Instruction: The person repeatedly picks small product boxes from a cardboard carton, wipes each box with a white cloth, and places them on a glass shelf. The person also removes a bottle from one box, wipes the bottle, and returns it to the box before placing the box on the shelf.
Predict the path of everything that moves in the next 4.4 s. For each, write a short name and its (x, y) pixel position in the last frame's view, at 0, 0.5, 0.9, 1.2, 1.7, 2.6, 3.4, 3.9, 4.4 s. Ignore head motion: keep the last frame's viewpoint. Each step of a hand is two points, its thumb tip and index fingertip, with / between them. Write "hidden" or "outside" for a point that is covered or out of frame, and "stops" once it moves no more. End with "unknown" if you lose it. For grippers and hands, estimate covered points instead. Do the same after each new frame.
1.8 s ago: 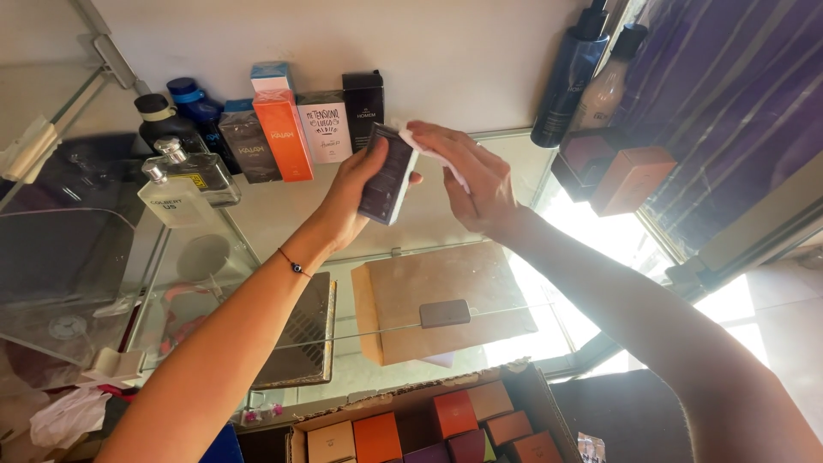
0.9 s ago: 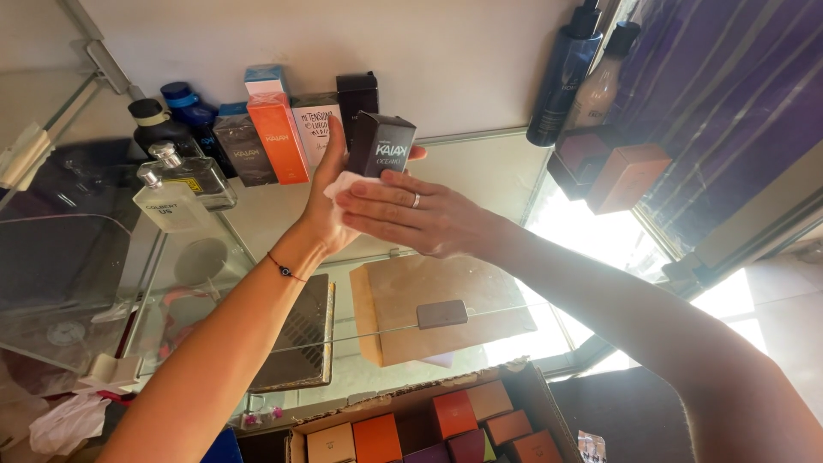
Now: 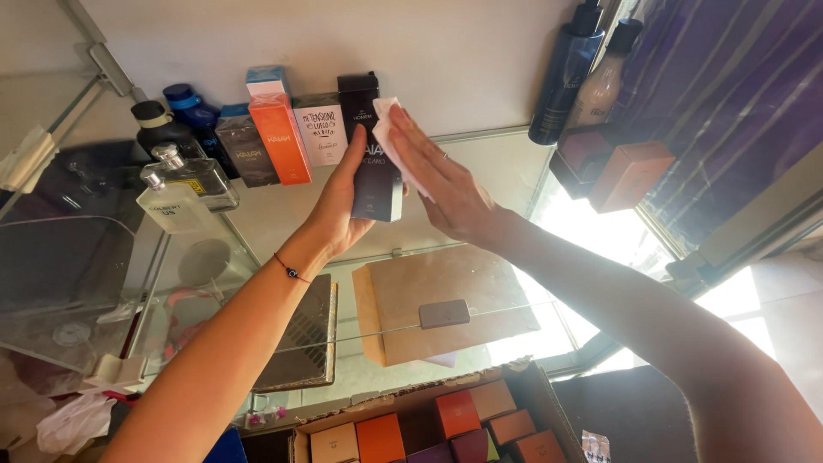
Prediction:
dark blue Kaiak box: (378, 177) (337, 146) (363, 151) (351, 142) (338, 147) (235, 201) (245, 171) (247, 174) (213, 184)
white cloth: (392, 135) (349, 192) (374, 197) (395, 181) (396, 139) (396, 146) (406, 151) (405, 154) (394, 174)
left hand: (361, 126)/(400, 146) (300, 112)/(359, 120) (341, 119)/(392, 142) (325, 109)/(374, 125) (353, 117)/(343, 110) (239, 204)/(229, 169) (252, 169)/(235, 124) (240, 177)/(239, 126) (299, 222)/(300, 154)
right hand: (413, 169)/(385, 139) (384, 235)/(345, 225) (377, 224)/(347, 221) (387, 213)/(364, 207) (405, 168)/(389, 162) (403, 164)/(394, 165) (402, 166)/(399, 167) (402, 169)/(401, 172) (419, 172)/(390, 174)

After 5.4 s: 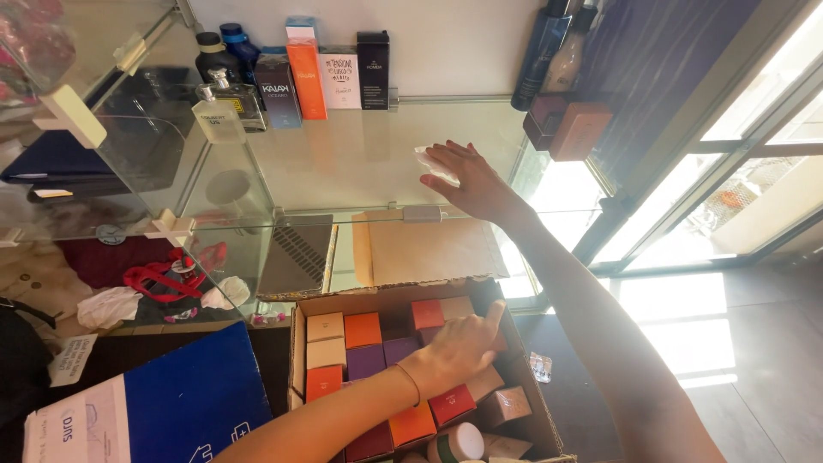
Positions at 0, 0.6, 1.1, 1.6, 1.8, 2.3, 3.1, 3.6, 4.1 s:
white cloth: (435, 165) (435, 163) (446, 166) (460, 167) (467, 168) stops
tall orange product box: (490, 340) (453, 267) (384, 150) (392, 150) (392, 149) (388, 152) (378, 139) stops
left hand: (488, 354)/(499, 312) (459, 250)/(435, 187) (390, 169)/(381, 87) (424, 186)/(394, 97) (393, 176)/(395, 117) (396, 183)/(397, 140) (399, 164)/(401, 134) (396, 162)/(398, 127) (402, 168)/(407, 126)
right hand: (424, 177)/(418, 155) (429, 178)/(419, 157) (428, 186)/(429, 142) (399, 169)/(394, 125) (394, 156)/(393, 126) (399, 159)/(394, 133) (438, 136)/(409, 133) (410, 151)/(407, 156) (409, 159)/(402, 135)

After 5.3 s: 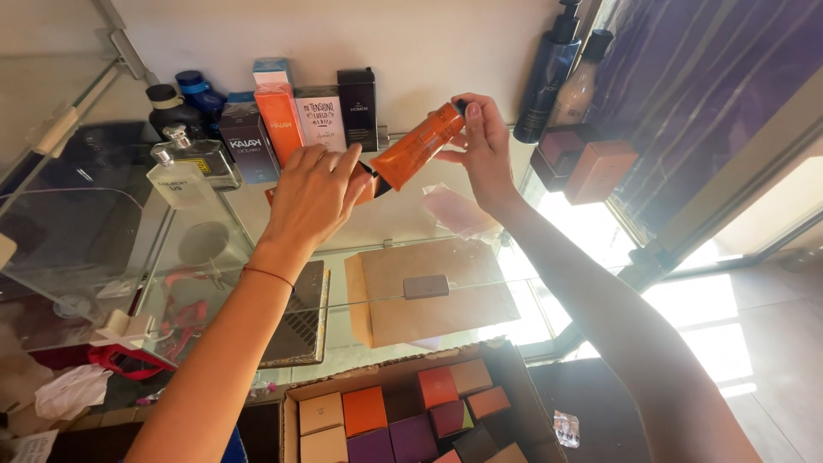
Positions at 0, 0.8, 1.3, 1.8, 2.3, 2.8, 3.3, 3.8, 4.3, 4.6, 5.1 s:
white cloth: (457, 212) (461, 216) (366, 201) (386, 143) (407, 135) (359, 193) (392, 141) (401, 138) (405, 136) (408, 134) (365, 201)
tall orange product box: (337, 188) (304, 209) stops
orange tube with black cap: (417, 148) (409, 170) (396, 154) (390, 191) (378, 166) (389, 153) (378, 197) (379, 195) (371, 187) (365, 171) (383, 149)
left hand: (364, 178)/(357, 146) (404, 149)/(425, 160) (387, 144)/(416, 153) (366, 135)/(413, 159) (366, 132)/(397, 149) (366, 140)/(403, 171) (376, 152)/(411, 174) (396, 160)/(408, 161) (367, 133)/(401, 173) (354, 125)/(388, 162) (335, 130)/(391, 141)
right hand: (475, 106)/(455, 100) (460, 234)/(441, 210) (392, 218)/(361, 212) (410, 167)/(387, 149) (434, 158)/(407, 139) (389, 221)/(359, 216) (411, 176)/(389, 157) (427, 168)/(402, 153) (436, 164)/(406, 152) (433, 167)/(405, 149) (392, 225)/(351, 218)

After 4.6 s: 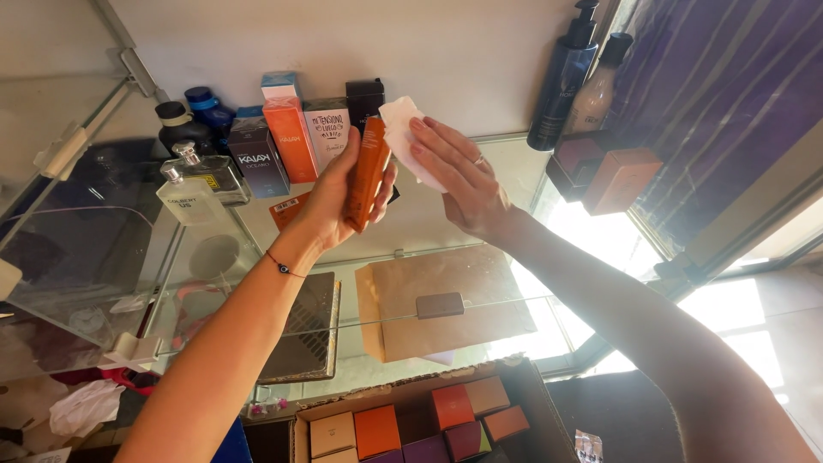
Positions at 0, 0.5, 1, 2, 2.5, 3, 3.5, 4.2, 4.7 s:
white cloth: (406, 135) (365, 202) (360, 204) (375, 160) (420, 125) (414, 139) (428, 177) (434, 188) (434, 188)
tall orange product box: (293, 210) (293, 210) (293, 210) (293, 210) (293, 210) (293, 210) (293, 210) (323, 205) (326, 194)
orange tube with black cap: (368, 174) (386, 152) (373, 150) (380, 174) (406, 180) (390, 169) (375, 157) (426, 130) (423, 133)
left hand: (355, 128)/(391, 164) (337, 133)/(394, 144) (348, 143)/(386, 145) (362, 136)/(404, 130) (428, 202)/(425, 162) (409, 178)/(405, 153) (402, 169)/(384, 118) (386, 208)/(368, 149) (386, 194)/(371, 156)
right hand: (435, 168)/(406, 151) (395, 227)/(354, 220) (385, 227)/(349, 221) (403, 198)/(369, 178) (449, 158)/(417, 124) (448, 163)/(412, 134) (404, 188)/(415, 161) (459, 123)/(466, 102) (456, 126)/(459, 103)

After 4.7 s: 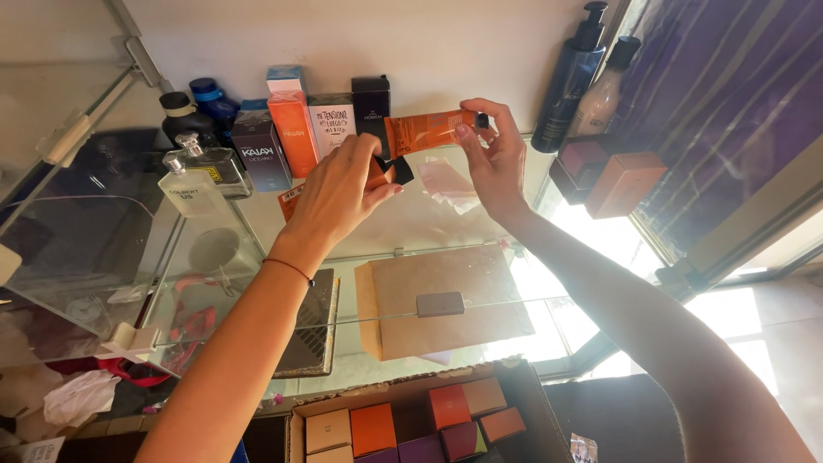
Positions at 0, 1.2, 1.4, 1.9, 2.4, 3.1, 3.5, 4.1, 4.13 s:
tall orange product box: (337, 189) (349, 167) (349, 165) (358, 173) (358, 164) (370, 168) (378, 175) (367, 161) (366, 161)
orange tube with black cap: (431, 131) (426, 140) (426, 148) (437, 119) (424, 142) hidden hidden hidden hidden
left hand: (392, 192)/(378, 154) (401, 180)/(371, 146) (402, 183)/(378, 148) (402, 180)/(379, 156) (408, 184)/(384, 124) (410, 186)/(396, 134) (408, 189)/(402, 158) (400, 171)/(381, 131) (400, 171)/(381, 131)
right hand: (464, 125)/(468, 102) (479, 123)/(455, 111) (474, 125)/(448, 116) (479, 116)/(473, 103) (473, 125)/(457, 112) (412, 174)/(410, 161) (405, 181)/(412, 153) (395, 220)/(380, 161) (396, 220)/(382, 157)

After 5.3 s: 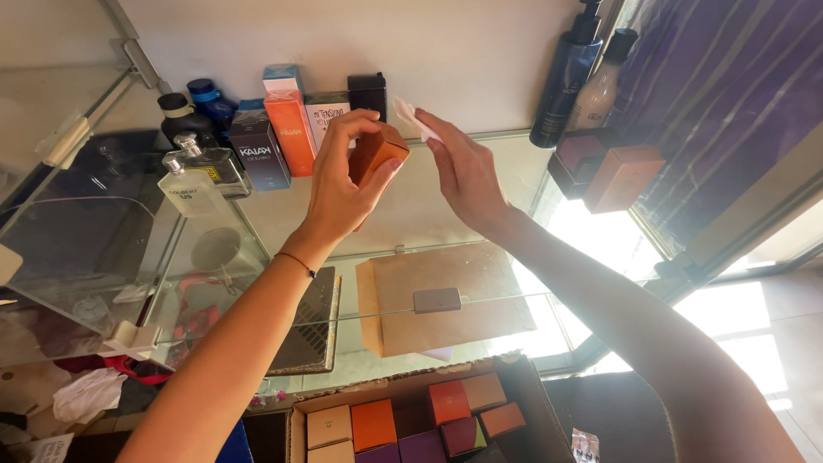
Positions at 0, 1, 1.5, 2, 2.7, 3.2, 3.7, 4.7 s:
white cloth: (413, 121) (356, 209) (356, 181) (406, 110) (391, 131) (350, 183) (369, 218) (400, 231)
tall orange product box: (374, 154) (348, 142) (369, 152) (380, 169) (386, 203) (377, 173) (368, 156) (379, 153)
left hand: (399, 159)/(376, 126) (324, 116)/(370, 135) (335, 123)/(387, 141) (375, 133)/(405, 153) (390, 156)/(421, 169) (354, 129)/(400, 149) (337, 119)/(384, 134) (398, 159)/(360, 123)
right hand: (435, 142)/(417, 115) (380, 227)/(350, 223) (391, 207)/(354, 197) (431, 149)/(408, 120) (421, 167)/(392, 144) (393, 209)/(355, 197) (375, 249)/(361, 244) (384, 208)/(412, 173)

